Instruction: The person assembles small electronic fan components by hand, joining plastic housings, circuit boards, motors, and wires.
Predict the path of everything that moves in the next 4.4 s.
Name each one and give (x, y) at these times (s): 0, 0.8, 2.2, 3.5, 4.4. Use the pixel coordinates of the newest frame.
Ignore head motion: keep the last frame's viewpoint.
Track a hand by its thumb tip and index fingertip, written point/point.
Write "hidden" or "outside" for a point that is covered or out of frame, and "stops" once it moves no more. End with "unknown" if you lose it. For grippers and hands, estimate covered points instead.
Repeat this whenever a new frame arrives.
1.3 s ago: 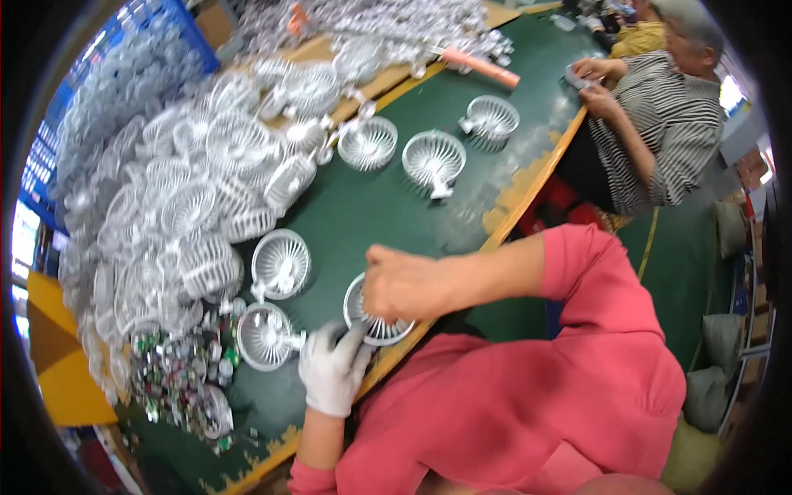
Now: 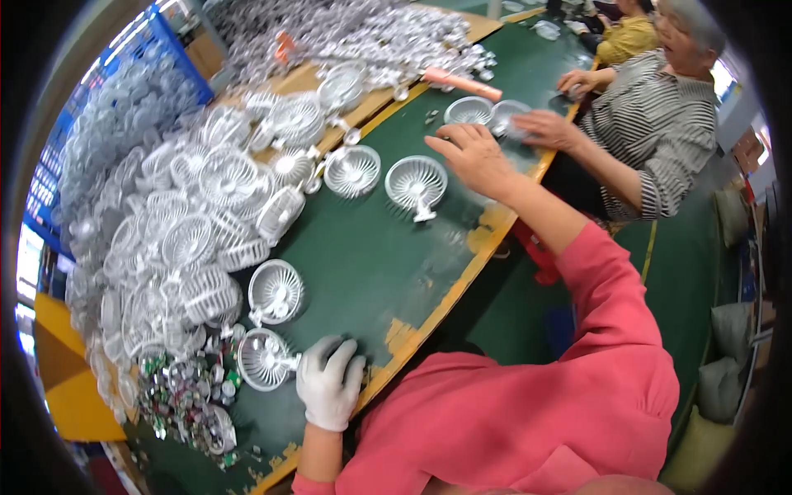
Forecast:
white round fan housing: (416, 183) (344, 354) (341, 352) (352, 357) (394, 194)
left hand: (355, 361)/(350, 346) (275, 353)/(266, 341) (108, 360)/(103, 347) (348, 392)/(334, 377) (263, 365)/(258, 350)
right hand: (448, 159)/(433, 140) (379, 380)/(359, 376) (370, 387)/(359, 379) (363, 363)/(354, 355) (344, 313)/(316, 311)

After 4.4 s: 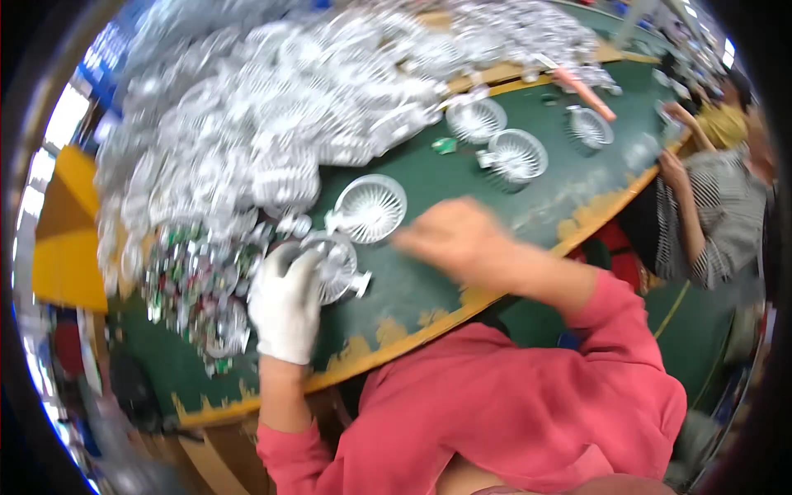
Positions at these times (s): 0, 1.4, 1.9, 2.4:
white round fan housing: (324, 266) (398, 233) (411, 305) (413, 305)
left hand: (316, 275)/(319, 257) (290, 320)/(266, 316) (396, 344)/(396, 334) (418, 345)/(399, 313)
right hand: (430, 248)/(405, 235) (427, 225)/(427, 228) (406, 361)/(390, 323) (433, 308)/(430, 303)

